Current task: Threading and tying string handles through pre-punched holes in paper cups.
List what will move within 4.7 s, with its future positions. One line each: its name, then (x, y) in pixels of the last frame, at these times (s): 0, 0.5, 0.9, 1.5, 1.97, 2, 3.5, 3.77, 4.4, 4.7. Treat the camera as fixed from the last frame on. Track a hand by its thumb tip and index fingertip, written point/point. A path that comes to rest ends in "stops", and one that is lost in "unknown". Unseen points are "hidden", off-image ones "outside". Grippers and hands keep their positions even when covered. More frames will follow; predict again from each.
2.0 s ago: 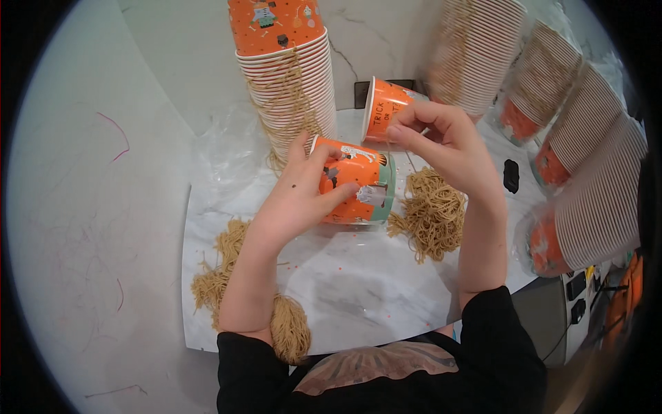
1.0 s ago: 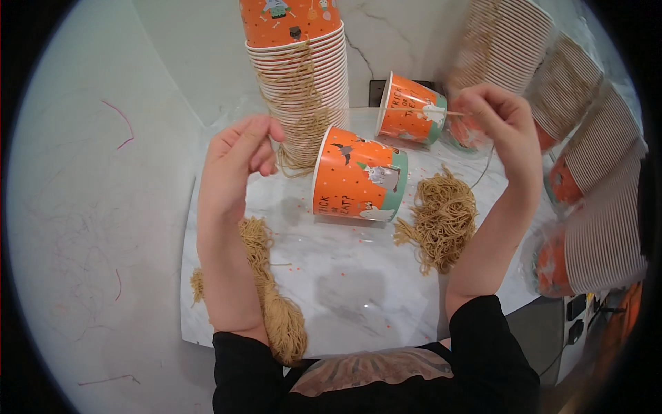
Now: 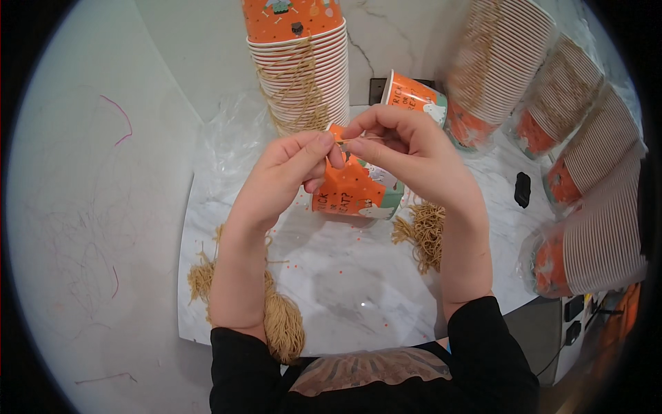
orange Halloween paper cup: (356, 180) (356, 180) (356, 180) (356, 180) (356, 180) (356, 180) (348, 124) (345, 122) (341, 149) (333, 185)
piece of tan twine: (370, 139) (384, 130) (361, 140) (371, 140) (374, 140) (375, 140) (388, 187) (384, 189) (384, 195) (341, 142)
left hand: (329, 136)/(338, 166) (337, 138)/(349, 152) (339, 140)/(343, 152) (334, 135)/(344, 154) (339, 138)/(342, 150) (338, 138)/(341, 150) (358, 156)/(345, 104) (359, 158)/(342, 101) (336, 132)/(346, 121) (331, 144)/(328, 141)
right hand: (354, 145)/(352, 140) (365, 139)/(366, 137) (363, 136)/(364, 142) (360, 149)/(364, 145) (359, 146)/(365, 146) (359, 146)/(365, 146) (374, 121)/(377, 116) (374, 122)/(375, 117) (365, 128)/(366, 121) (358, 145)/(357, 139)

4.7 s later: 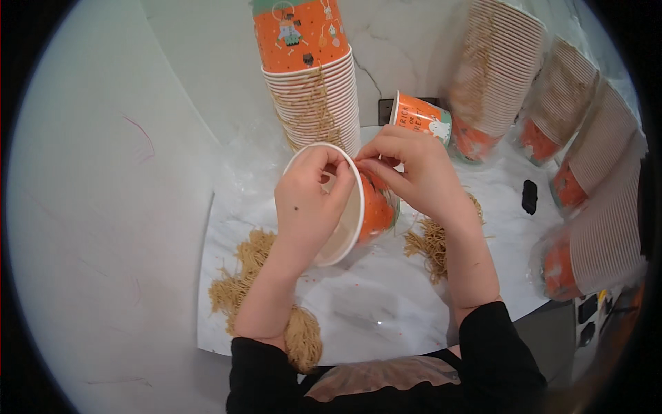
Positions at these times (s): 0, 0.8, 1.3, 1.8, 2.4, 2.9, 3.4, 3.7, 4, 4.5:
orange Halloween paper cup: (349, 203) (376, 255) (375, 267) (399, 267) (387, 251) (379, 252) stops
piece of tan twine: (355, 164) (345, 187) (341, 194) (338, 203) (349, 196) (349, 200) (350, 199) (347, 196) (347, 189) (352, 189)
left hand: (346, 166)/(342, 163) (333, 178)/(331, 182) (340, 188)/(346, 177) (309, 196)/(309, 198) (346, 205)/(356, 194) (341, 199)/(335, 201) (335, 204)/(328, 205) (336, 198)/(332, 197) (345, 188)/(341, 186) (351, 186)/(346, 174)
right hand: (370, 165)/(368, 161) (361, 181)/(356, 174) (358, 204)/(357, 199) (377, 223)/(375, 220) (363, 206)/(363, 200) (366, 203)/(366, 200) (363, 191)/(363, 191) (361, 186)/(362, 185) stops

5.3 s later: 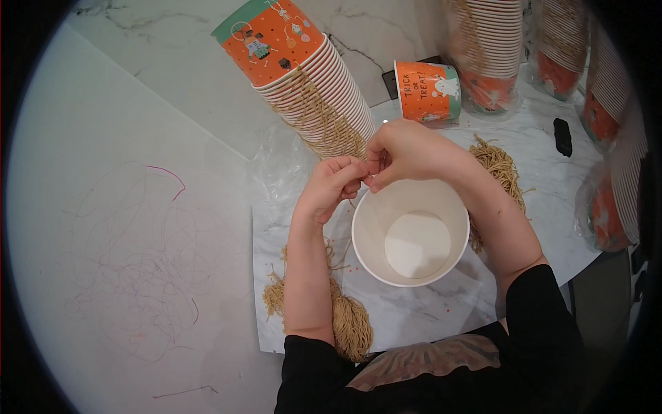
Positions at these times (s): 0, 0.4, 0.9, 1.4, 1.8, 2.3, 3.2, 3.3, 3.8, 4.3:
orange Halloween paper cup: (410, 230) (408, 230) (406, 230) (406, 230) (405, 232) (404, 231) (405, 208) (403, 209) stops
piece of tan twine: (366, 178) (363, 181) (344, 207) (374, 175) (372, 175) (374, 176) (370, 151) stops
left hand: (364, 167)/(371, 171) (362, 164)/(370, 169) (362, 160)/(367, 165) (364, 160)/(368, 166) (364, 168)/(365, 170) (366, 169)/(369, 164) (360, 145)/(359, 139) (358, 145)/(358, 139) stops
right hand: (381, 185)/(381, 171) (378, 183)/(381, 168) (374, 168)/(382, 161) (377, 167)/(382, 161) (378, 168)/(382, 163) (378, 171)/(383, 162) (372, 142)/(379, 139) (369, 141)/(377, 138) (368, 141)/(370, 136) (368, 143)/(375, 141)

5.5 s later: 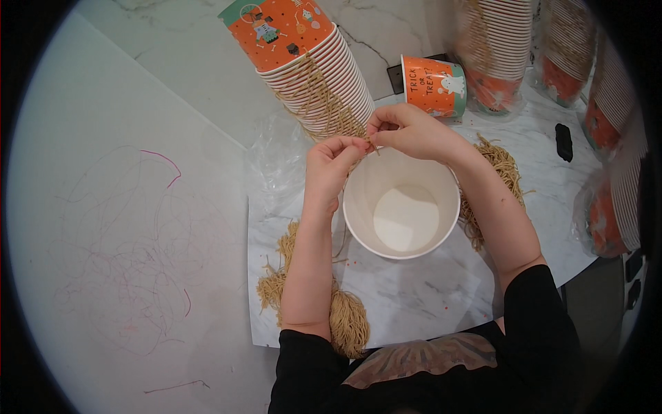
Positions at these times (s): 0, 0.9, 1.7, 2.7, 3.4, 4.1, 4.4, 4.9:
orange Halloween paper cup: (401, 202) (401, 206) (389, 223) (391, 218) (395, 223) (391, 213) (392, 208) (391, 207)
piece of tan twine: (371, 146) (339, 188) (329, 189) (320, 207) (333, 209) (326, 203) (327, 197) (342, 162)
left hand: (359, 150)/(365, 145) (355, 144)/(358, 149) (344, 147)/(347, 151) (333, 154)/(336, 157) (354, 157)/(357, 158) (342, 156)/(330, 129) (333, 152)/(318, 133) (314, 147)/(295, 143)
right hand: (375, 140)/(375, 140) (373, 158)/(381, 149) (370, 171)/(381, 162) (369, 179)/(372, 172) (369, 175)/(376, 164) (369, 171)/(372, 167) (380, 175)/(383, 169) (394, 178)/(393, 171)

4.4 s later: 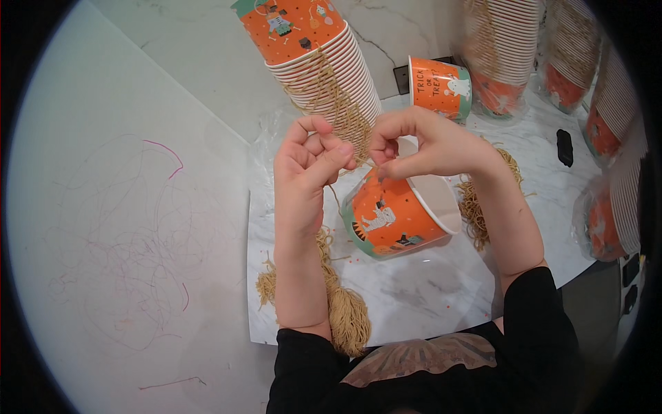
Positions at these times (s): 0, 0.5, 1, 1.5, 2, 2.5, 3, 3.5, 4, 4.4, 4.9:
orange Halloween paper cup: (399, 204) (398, 203) (391, 215) (390, 217) (390, 222) (396, 221) (388, 220) (368, 200) stops
piece of tan twine: (335, 191) (351, 157) (355, 161) (349, 159) (383, 171) (391, 151) (427, 118) (442, 141) (393, 147) (363, 143) (373, 155)
left hand: (343, 146)/(327, 127) (324, 141)/(304, 136) (334, 140)/(314, 138) (319, 140)/(299, 138) (352, 138)/(341, 133) (383, 185)/(370, 162) (353, 182)/(355, 170) (332, 170)/(328, 157) (366, 166)/(370, 155) (357, 155)/(355, 144) (351, 160)/(352, 151)
right hand: (388, 172)/(391, 166) (401, 175)/(400, 168) (396, 185)/(396, 179) (395, 185)/(396, 180) (368, 160)/(375, 175) (386, 91)/(381, 116) (505, 37)/(496, 35) (446, 88)/(450, 112) (403, 142)/(414, 163) (372, 148)/(355, 144) (372, 165)/(368, 160)

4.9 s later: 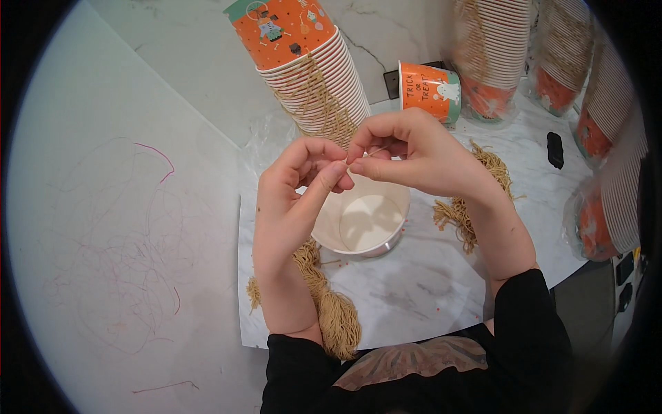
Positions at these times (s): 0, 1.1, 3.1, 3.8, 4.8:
orange Halloween paper cup: (360, 209) (356, 194) (361, 163) (368, 174) (371, 184)
piece of tan twine: (362, 159) (409, 117) hidden (347, 156) hidden
left hand: (340, 164)/(341, 155) (367, 239)/(367, 219) (325, 159)/(319, 146) (346, 173)/(321, 177) (320, 158)/(318, 133)
right hand: (361, 169)/(357, 164) (390, 131)/(393, 130) (376, 177)/(372, 166) (369, 153)/(367, 147) (364, 152)/(359, 146)

